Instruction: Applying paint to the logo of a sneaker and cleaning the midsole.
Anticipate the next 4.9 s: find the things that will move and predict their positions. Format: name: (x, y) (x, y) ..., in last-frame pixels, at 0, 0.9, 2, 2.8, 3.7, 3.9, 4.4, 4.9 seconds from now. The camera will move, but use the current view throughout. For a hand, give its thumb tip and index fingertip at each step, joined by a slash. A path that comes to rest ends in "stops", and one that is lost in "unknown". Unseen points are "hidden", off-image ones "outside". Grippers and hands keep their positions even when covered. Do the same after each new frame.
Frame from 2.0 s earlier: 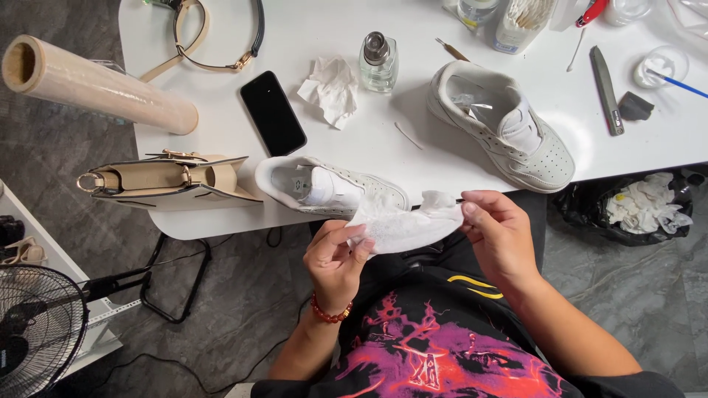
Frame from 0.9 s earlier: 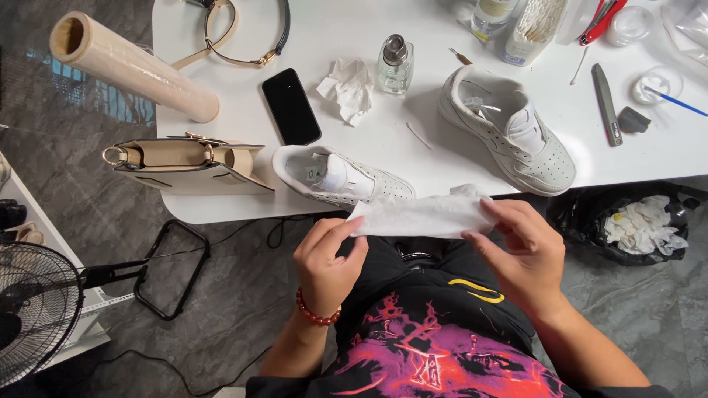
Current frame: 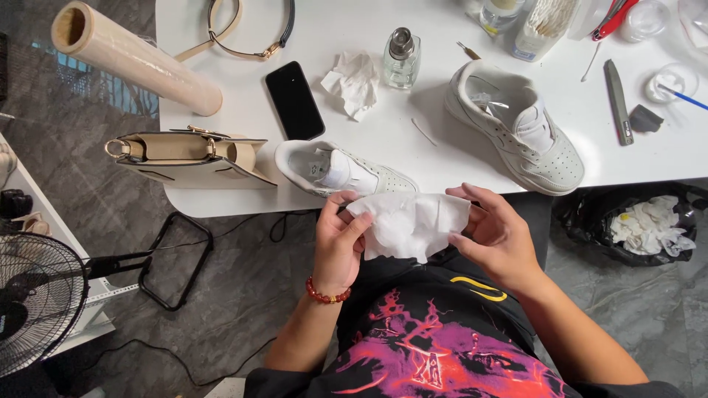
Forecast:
white cleaning wipe: (409, 224) (415, 213) (399, 218) (396, 218) (420, 239) (410, 208) (435, 261) (418, 239)
left hand: (369, 215)/(363, 199) (362, 223)/(369, 219) (356, 212)/(354, 191) (352, 220)/(342, 199) (425, 238)/(427, 226) (413, 207)/(412, 198) (411, 248)/(424, 247) (382, 228)/(405, 230)
right hand: (454, 237)/(459, 190) (475, 206)/(467, 202) (452, 222)/(442, 207) (450, 223)/(447, 215) (443, 218)/(432, 175) (430, 233)/(423, 205) (466, 239)/(450, 243) (459, 212)/(439, 220)

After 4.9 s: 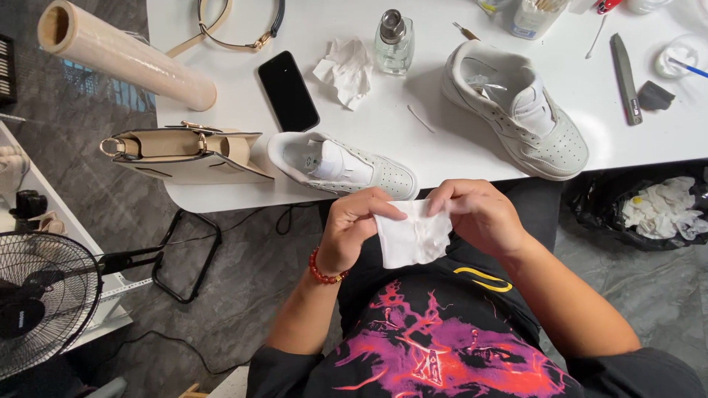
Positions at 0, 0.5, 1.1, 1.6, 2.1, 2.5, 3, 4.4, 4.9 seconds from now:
white cleaning wipe: (413, 232) (407, 225) (412, 246) (400, 219) (404, 222) (404, 224) (396, 219) (410, 215) (403, 213)
left hand: (376, 222)/(398, 223) (391, 236)/(381, 192) (391, 242)/(384, 248) (388, 221)/(395, 210) (384, 224)/(394, 220) (360, 230)/(375, 234) (392, 227)/(386, 201) (392, 216)/(395, 200) (393, 227)/(385, 197)
right hand: (454, 204)/(434, 212) (433, 232)/(426, 204) (451, 246)/(431, 244) (436, 220)/(448, 177) (429, 232)/(427, 229) (450, 186)/(446, 198) (419, 234)/(422, 204) (426, 218)/(416, 197) (417, 230)/(413, 203)

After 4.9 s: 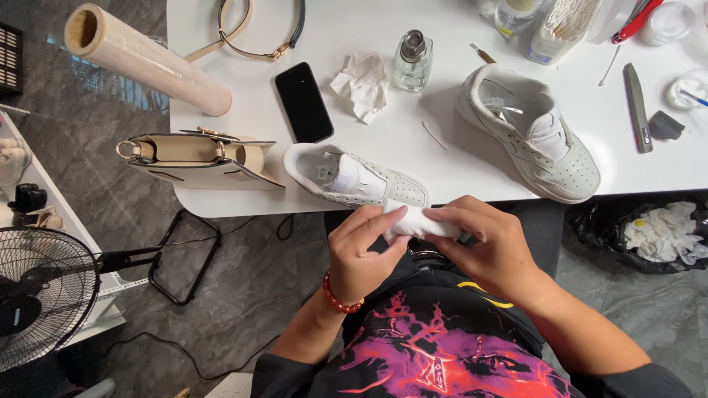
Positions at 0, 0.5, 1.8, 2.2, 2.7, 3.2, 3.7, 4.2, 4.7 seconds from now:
white cleaning wipe: (418, 222) (420, 215) (485, 144) (486, 43) (440, 19) (439, 22) (443, 19) (439, 21) (427, 20)
glass dispenser bottle with metal top: (413, 62) (413, 62) (413, 62) (412, 61) (412, 43) (414, 49) (411, 51) (407, 50) (406, 50)
left hand: (407, 235)/(402, 206) (421, 225)/(421, 199) (402, 54)/(394, 19) (412, 67)/(408, 46) (414, 58)/(412, 36) stops
right hand: (431, 240)/(429, 213) (439, 216)/(433, 219) (495, 149)/(494, 122) (490, 56)/(493, 27) (447, 18)/(444, 1) (445, 20)/(444, 6) (454, 10)/(442, 3) (448, 17)/(447, 11) (431, 22)/(429, 11)

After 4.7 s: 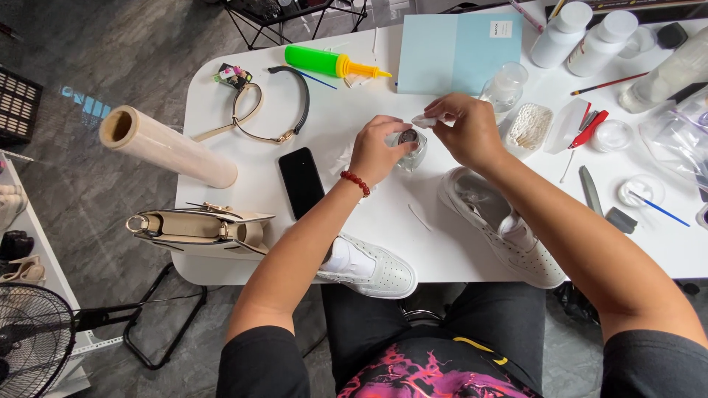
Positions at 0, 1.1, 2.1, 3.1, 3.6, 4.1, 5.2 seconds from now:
white cleaning wipe: (425, 121) (404, 138) hidden hidden hidden hidden (432, 149)
left hand: (415, 148)/(408, 130) (414, 156)/(404, 109) (416, 157)/(399, 108) (416, 159)/(401, 112) (417, 158)/(402, 110) (416, 159)/(402, 110) (329, 235)/(348, 198)
right hand: (428, 122)/(427, 114) (418, 143)/(397, 138) (411, 144)/(391, 132) (406, 136)/(399, 122) (409, 141)/(395, 134) (412, 143)/(400, 134) (428, 152)/(430, 143)

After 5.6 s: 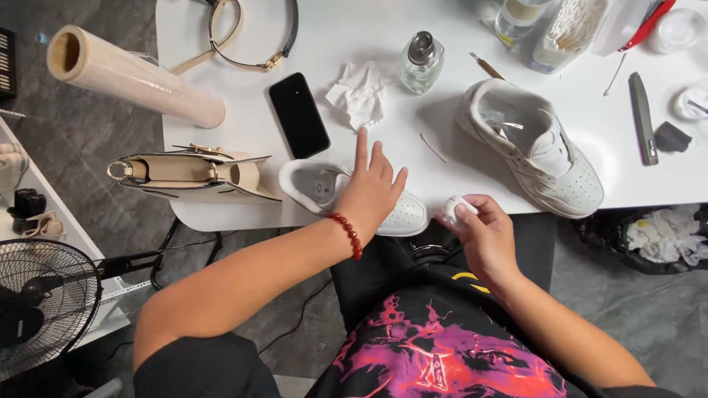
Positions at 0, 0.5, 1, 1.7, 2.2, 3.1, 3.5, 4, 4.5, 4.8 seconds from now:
white cleaning wipe: (457, 209) (464, 222) (453, 236) (458, 267) (441, 247) (462, 245) (455, 269) (453, 281) (460, 288) (435, 248)
white laceless sneaker: (348, 197) (422, 256) (400, 282) (402, 287) (414, 292) (421, 286) (400, 278) (396, 273) stops
left hand: (378, 195)/(403, 165) (451, 296)/(408, 207) (399, 271)/(389, 232) (377, 257)/(393, 217) (389, 256)/(403, 218) (413, 261)/(408, 222) (359, 245)/(388, 221) (336, 226)/(382, 212) (325, 229)/(374, 210) (329, 226)/(379, 215)
right hand: (460, 207)/(460, 202) (473, 228)/(479, 216) (450, 244)/(451, 227) (456, 269)/(454, 251) (443, 251)/(436, 226) (460, 250)/(455, 227) (450, 271)/(449, 251) (452, 283)/(446, 265) (463, 293)/(454, 273) (434, 249)/(428, 234)

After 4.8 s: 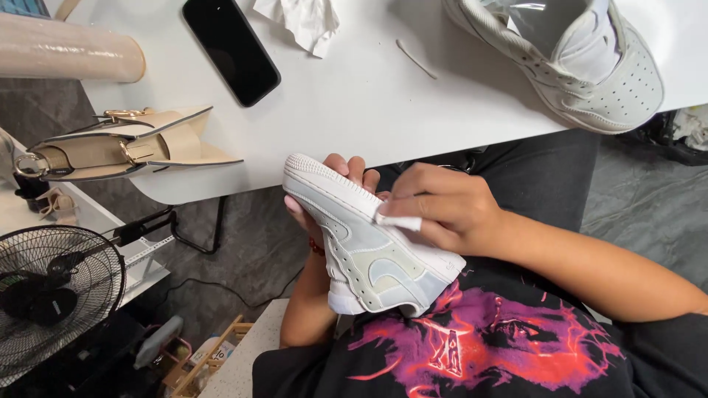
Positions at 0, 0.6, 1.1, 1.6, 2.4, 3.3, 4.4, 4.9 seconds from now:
white cleaning wipe: (398, 220) (457, 233) (418, 234) (463, 253) (405, 220) (380, 176) hidden (400, 273)
white laceless sneaker: (371, 241) (358, 239) (358, 233) (349, 239) (373, 235) (388, 238) (397, 161) (219, 202)
left hand: (283, 203)/(341, 180) (264, 207)/(321, 177) (275, 201)/(327, 184) (262, 214)/(315, 184) (304, 200)/(350, 182) (355, 194)/(384, 156) (345, 142)/(411, 130) (223, 160)/(267, 154)
right hand: (400, 219)/(386, 206) (458, 235)/(447, 225) (417, 233)/(408, 220) (469, 256)/(455, 250) (405, 214)/(394, 204) (401, 166)/(357, 163) (459, 69)/(475, 90) (404, 275)/(393, 275)

